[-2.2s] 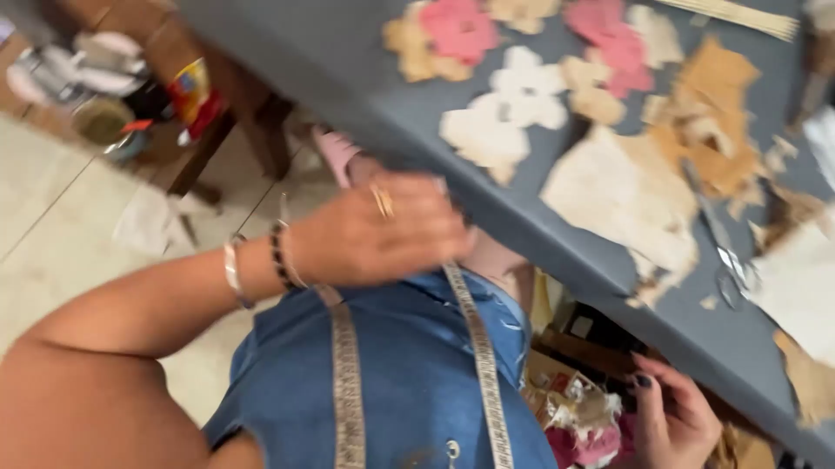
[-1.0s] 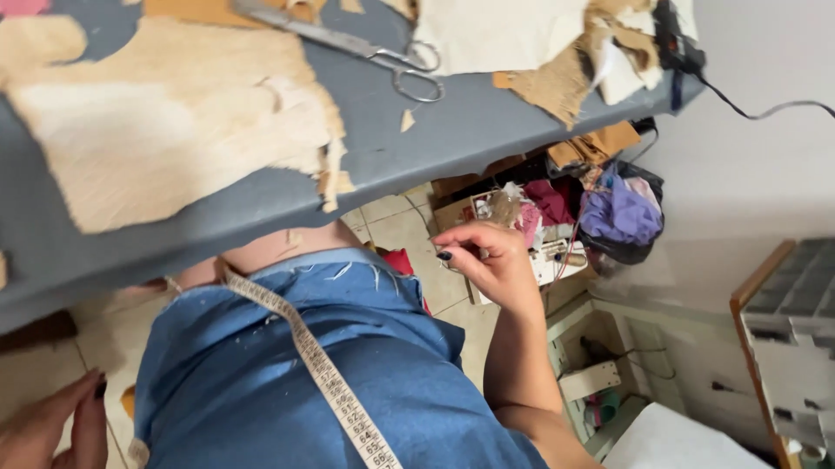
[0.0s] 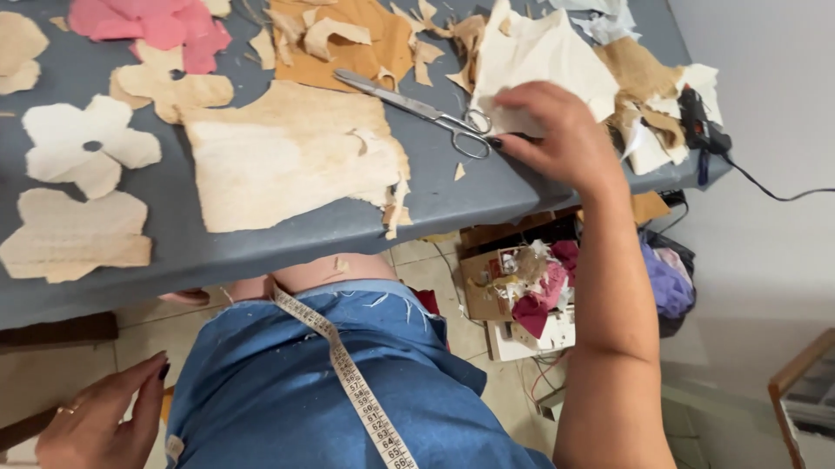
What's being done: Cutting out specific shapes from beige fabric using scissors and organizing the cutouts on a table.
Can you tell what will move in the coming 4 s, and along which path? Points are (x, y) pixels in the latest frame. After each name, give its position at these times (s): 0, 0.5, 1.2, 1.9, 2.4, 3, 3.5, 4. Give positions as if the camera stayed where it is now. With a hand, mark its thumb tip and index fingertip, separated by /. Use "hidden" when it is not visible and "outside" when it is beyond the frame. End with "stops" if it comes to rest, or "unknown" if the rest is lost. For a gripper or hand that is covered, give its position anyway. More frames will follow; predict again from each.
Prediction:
off-white fabric piece: (538, 65) (540, 61) (550, 36) (544, 64) (536, 82) stops
left hand: (150, 372)/(159, 359) (157, 379)/(165, 352) (155, 386)/(162, 350) (233, 374)/(250, 352) (244, 370)/(254, 360) (244, 364)/(255, 358) (247, 363)/(252, 355) (243, 376)/(248, 362)
right hand: (497, 136)/(493, 101) (509, 95)/(515, 86) (583, 29)/(578, 24) (508, 101)/(512, 57) (476, 421)/(501, 423) (446, 414)/(476, 434) (494, 395)/(480, 417) outside/(508, 457)

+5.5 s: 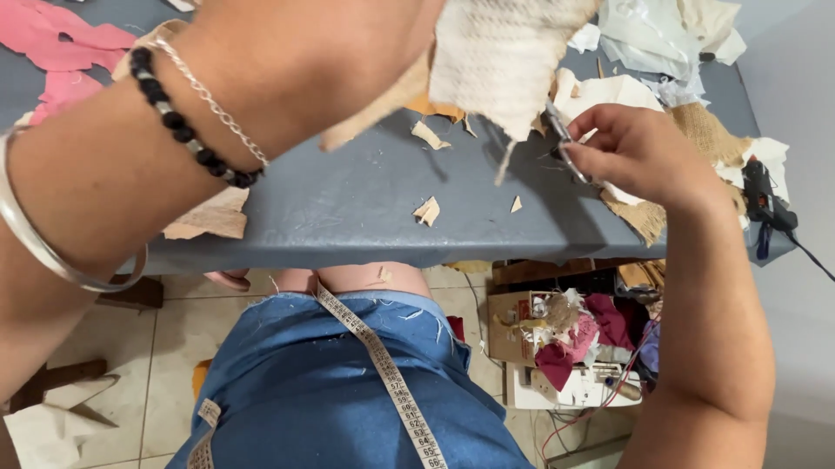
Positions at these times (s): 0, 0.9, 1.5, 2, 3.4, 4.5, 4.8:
metal scissors: (561, 133) (633, 115) outside outside outside outside outside
large beige fabric piece: (483, 59) (434, 193) stops
pale beige ribbed flower cutout: (211, 216) (198, 225) outside (418, 0) outside outside (391, 30)
left hand: outside/(438, 7) (208, 245)/(161, 179) outside (399, 50)/(425, 38) outside outside (385, 58)/(405, 5)
right hand: (565, 154)/(567, 149) (657, 164)/(570, 167) outside (419, 18)/(428, 10) (399, 35)/(390, 74) (441, 22)/(420, 57) (414, 33)/(414, 20)

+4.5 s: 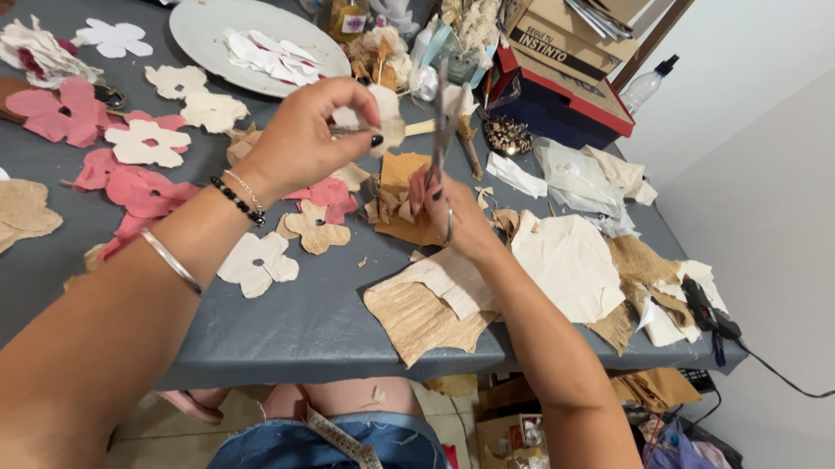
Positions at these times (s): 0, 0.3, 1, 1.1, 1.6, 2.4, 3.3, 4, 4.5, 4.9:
metal scissors: (441, 141) (470, 157) (477, 155) (477, 151) (397, 188) (404, 194) (411, 176) (432, 171) (428, 164) (427, 165)
pale beige ribbed flower cutout: (372, 117) (400, 189) (412, 157) (406, 148) (331, 59) (356, 77) (388, 126) (368, 107) (197, 313) (182, 307)
left hand: (368, 133)/(374, 126) (395, 207)/(410, 174) (402, 177)/(411, 160) (404, 172)/(412, 144) (343, 95)/(339, 66) (352, 116)/(362, 82) (383, 154)/(389, 134) (371, 129)/(378, 107) (170, 322)/(182, 321) (94, 205)/(92, 210)
right hand: (437, 186)/(417, 204) (414, 189)/(412, 180) (425, 172)/(421, 175) (420, 170)/(420, 176) (394, 218)/(404, 241) (410, 221)/(408, 242) (406, 203)/(406, 229) (396, 214)/(410, 218) (420, 183)/(407, 203) (419, 187)/(404, 203)

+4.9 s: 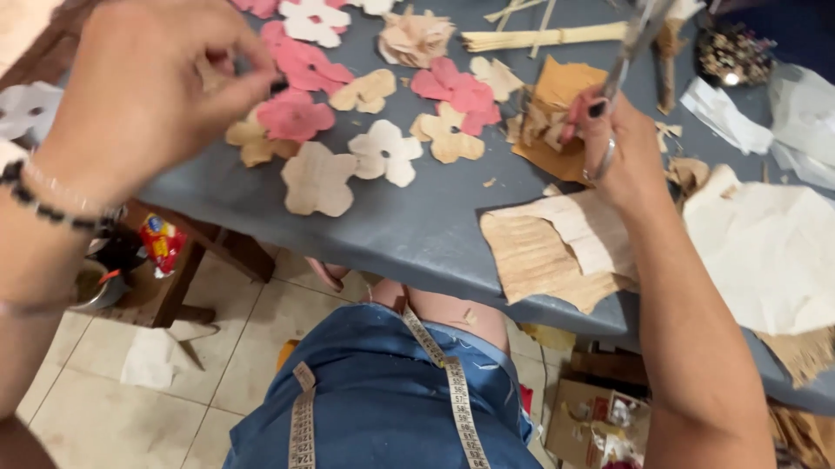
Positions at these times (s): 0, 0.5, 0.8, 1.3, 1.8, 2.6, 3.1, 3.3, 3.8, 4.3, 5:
metal scissors: (616, 76) (608, 76) (606, 71) (626, 94) (619, 100) (614, 97) (632, 78) (554, 103) (560, 98) (564, 93) (563, 91)
pink flower cutout: (295, 116) (241, 55) (244, 41) (505, 106) (283, 32) (312, 34) stops
pink flower cutout: (311, 66) (314, 60) (300, 43) (334, 47) (364, 51) stops
tan flower cutout with center hole: (256, 141) (256, 141) (256, 141) (256, 141) (256, 141) (496, 94) (551, 55) outside (583, 10) (576, 8) (572, 7)
left hand: (264, 72)/(261, 77) (253, 65)/(265, 60) (253, 40)/(259, 42) (469, 114)/(481, 123) (299, 50)/(312, 49) (475, 120)/(490, 76) (510, 34)/(504, 6) outside outside outside outside
right hand: (597, 104)/(566, 126) (584, 99)/(562, 124) (580, 99)/(561, 122) (542, 137)/(531, 93) (531, 132)/(537, 134) (539, 146)/(523, 120) (564, 111)/(555, 130) (527, 156)/(521, 169) (545, 143)/(536, 167) (554, 135)/(534, 161) (550, 135)/(534, 164)

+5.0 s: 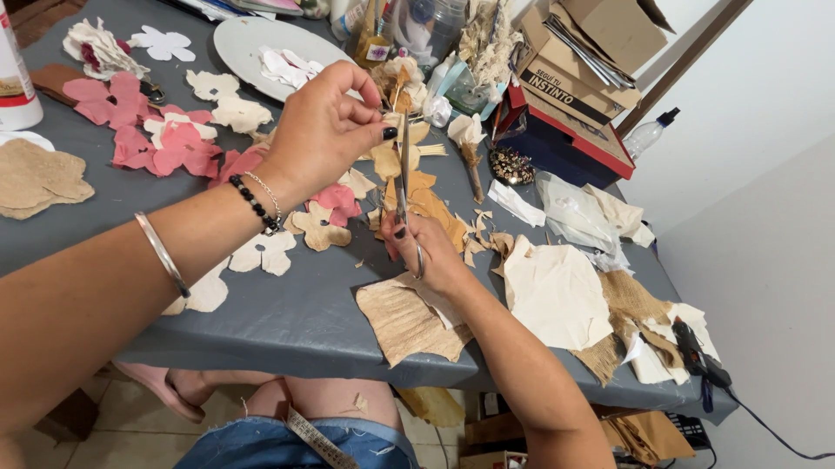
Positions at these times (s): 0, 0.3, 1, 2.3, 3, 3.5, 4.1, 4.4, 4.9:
metal scissors: (403, 195) (401, 194) (399, 193) (398, 205) (397, 208) (394, 207) (388, 215) (385, 218) (400, 215)
tan flower cutout with center hole: (398, 145) (396, 144) (392, 142) (155, 238) stops
tan burlap flower cutout: (36, 177) (36, 177) (36, 177) (44, 188) (29, 148) (144, 215) stops
beige burlap flower cutout: hidden hidden hidden hidden (24, 201) (36, 195) (223, 156) (358, 120) (399, 153)
left hand: (385, 127)/(374, 109) (383, 125)/(373, 104) (377, 123)/(368, 101) (1, 176)/outside (7, 111)/outside (9, 182)/outside (188, 132)/(204, 131) (321, 127)/(322, 113) (368, 162)/(368, 142)
right hand: (399, 225)/(393, 249) (398, 229)/(393, 252) (394, 230)/(389, 251) (390, 237)/(390, 262) (384, 238)/(379, 254) (383, 243)/(377, 255) (378, 252)/(373, 257) (377, 258)/(373, 266) (386, 242)/(383, 255)

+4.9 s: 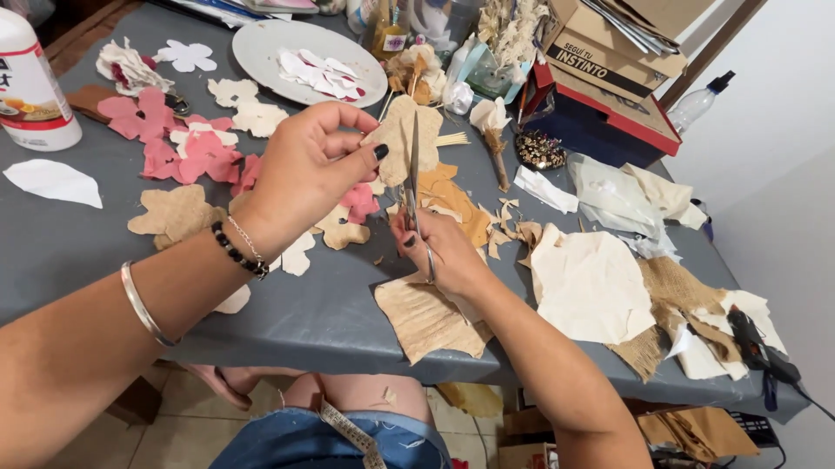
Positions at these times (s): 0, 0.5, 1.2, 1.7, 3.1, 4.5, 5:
metal scissors: (412, 202) (413, 203) (503, 172) (498, 175) (486, 171) stops
beige burlap flower cutout: (404, 138) (399, 132) (428, 175) (428, 177) (412, 186) (411, 196) (413, 201)
left hand: (375, 150)/(374, 129) (367, 144)/(366, 122) (402, 166)/(406, 152) (412, 182)/(417, 164) (396, 174)/(404, 161) (403, 188)/(420, 185) (397, 190)/(422, 186)
right hand: (399, 230)/(399, 244) (399, 233)/(401, 243) (452, 187)/(451, 178) (429, 184)/(436, 177) (432, 195)/(431, 196) (424, 193)/(429, 188) (418, 197)/(425, 186)

